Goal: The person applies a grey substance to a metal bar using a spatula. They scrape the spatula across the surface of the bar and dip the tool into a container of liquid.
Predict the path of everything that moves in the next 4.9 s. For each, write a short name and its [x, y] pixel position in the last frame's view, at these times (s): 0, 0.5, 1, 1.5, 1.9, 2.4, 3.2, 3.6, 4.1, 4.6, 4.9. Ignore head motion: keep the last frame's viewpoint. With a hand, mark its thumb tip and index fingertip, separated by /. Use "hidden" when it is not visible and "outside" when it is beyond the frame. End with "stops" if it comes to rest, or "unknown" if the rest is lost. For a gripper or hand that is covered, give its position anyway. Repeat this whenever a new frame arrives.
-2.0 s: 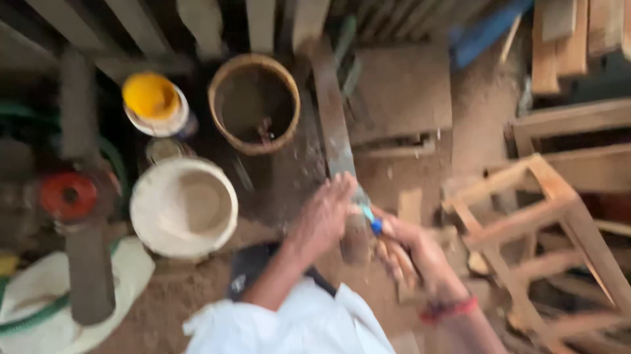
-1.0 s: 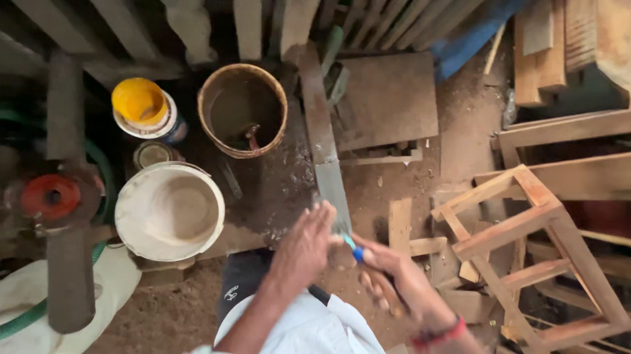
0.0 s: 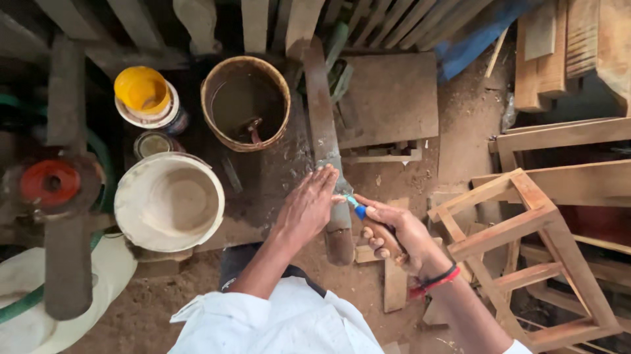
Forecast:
wide chisel with wooden handle and blue collar: [356, 206] [355, 219] [354, 240] [356, 238] [357, 225] [363, 229] [364, 217] [367, 237] [365, 251] [368, 213] [367, 222]
left hand: [337, 196]/[332, 171] [336, 206]/[330, 180] [337, 233]/[330, 204] [340, 228]/[330, 199] [340, 214]/[332, 186] [342, 217]/[337, 189] [347, 208]/[339, 181] [352, 228]/[342, 199] [345, 239]/[342, 210] [322, 201]/[311, 164] [332, 225]/[335, 191]
right hand: [370, 210]/[354, 198] [368, 222]/[351, 210] [368, 247]/[351, 231] [369, 244]/[352, 230] [372, 230]/[355, 217] [376, 235]/[360, 220] [379, 222]/[361, 210] [383, 246]/[367, 230] [378, 258]/[357, 240] [378, 243]/[373, 209] [383, 250]/[368, 221]

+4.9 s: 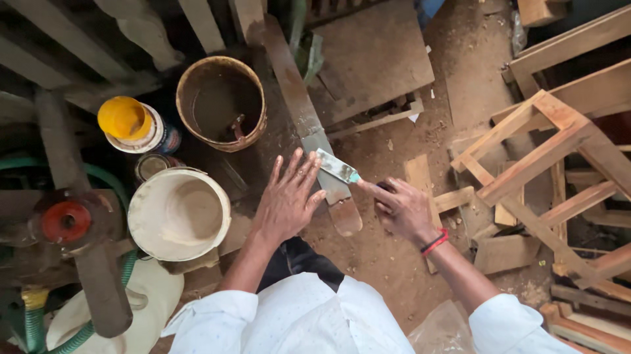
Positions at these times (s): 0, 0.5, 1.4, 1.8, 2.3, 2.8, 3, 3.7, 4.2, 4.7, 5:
wide chisel with wooden handle and blue collar: [358, 181] [363, 201] [363, 192] [201, 163] [127, 158] [137, 150] [138, 147] [142, 144] [144, 141] [152, 138] [174, 131]
left hand: [323, 192]/[318, 159] [333, 211]/[324, 174] [295, 183]/[275, 147] [123, 127]/[86, 81] [49, 133]/outside [63, 124]/[25, 103] [64, 117]/[23, 95] [15, 99]/[41, 106] outside/[40, 104] outside/[42, 104] [45, 85]/[78, 94]
right hand: [382, 205]/[359, 180] [384, 229]/[365, 202] [373, 221]/[362, 188] [223, 185]/[195, 155] [164, 174]/[130, 151] [171, 167]/[137, 145] [171, 164]/[140, 141] [188, 150]/[150, 147] [187, 144]/[149, 145] [197, 141]/[158, 142] [220, 137]/[181, 135]

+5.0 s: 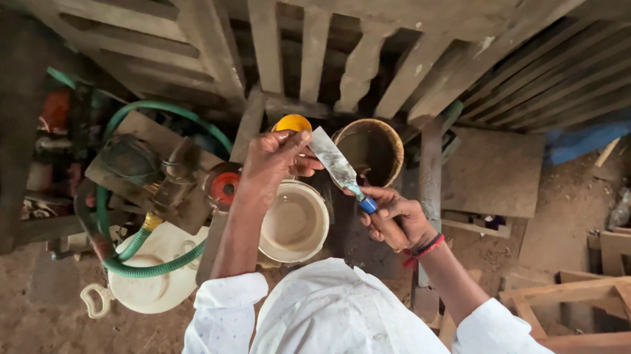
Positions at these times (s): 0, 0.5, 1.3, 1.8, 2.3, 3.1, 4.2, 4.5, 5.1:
wide chisel with wooden handle and blue collar: [359, 195] [409, 194] [392, 175] [401, 181] [452, 283] [450, 274] [448, 249] [461, 313] [460, 282]
left hand: [305, 133]/[313, 142] [372, 148]/[366, 153] [383, 153]/[387, 141] [383, 167]/[385, 159] [418, 252]/[421, 226] [418, 270]/[419, 246] [422, 252]/[424, 223] [434, 308]/[434, 280] [435, 279]/[435, 250]
right hand: [389, 215]/[350, 192] [422, 210]/[406, 194] [405, 188]/[393, 179] [401, 214]/[406, 184] [461, 320]/[457, 285] [455, 299]/[444, 268] [449, 269]/[440, 244] [466, 333]/[451, 303] [464, 311]/[453, 280]

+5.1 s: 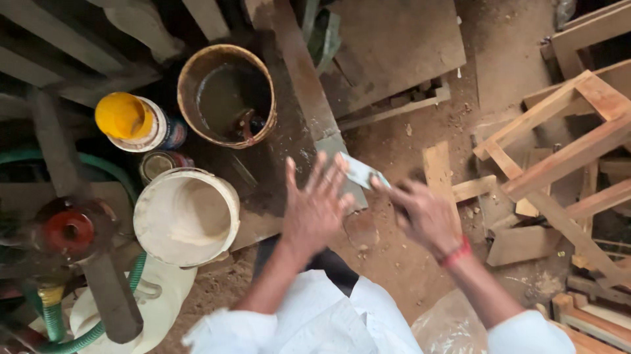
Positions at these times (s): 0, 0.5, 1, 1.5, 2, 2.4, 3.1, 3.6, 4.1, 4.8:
wide chisel with wooden handle and blue collar: [385, 185] [384, 179] [375, 199] [373, 166] [372, 177] [361, 159] [371, 209] [371, 216] [369, 206] [374, 200]
left hand: [352, 196]/[343, 163] [350, 196]/[342, 161] [343, 216]/[335, 181] [311, 162]/[301, 124] [337, 194]/[337, 161] [328, 175]/[320, 143] [336, 216]/[328, 186] [339, 224]/[328, 190] [338, 216]/[328, 182] [341, 203]/[333, 169]
right hand: [403, 211]/[379, 185] [397, 200]/[375, 176] [393, 220]/[366, 197] [371, 174]/[368, 166] [379, 184]/[369, 163] [373, 173]/[355, 148] [374, 221]/[360, 197] [384, 233]/[358, 204] [374, 220]/[357, 194] [385, 219]/[368, 184]

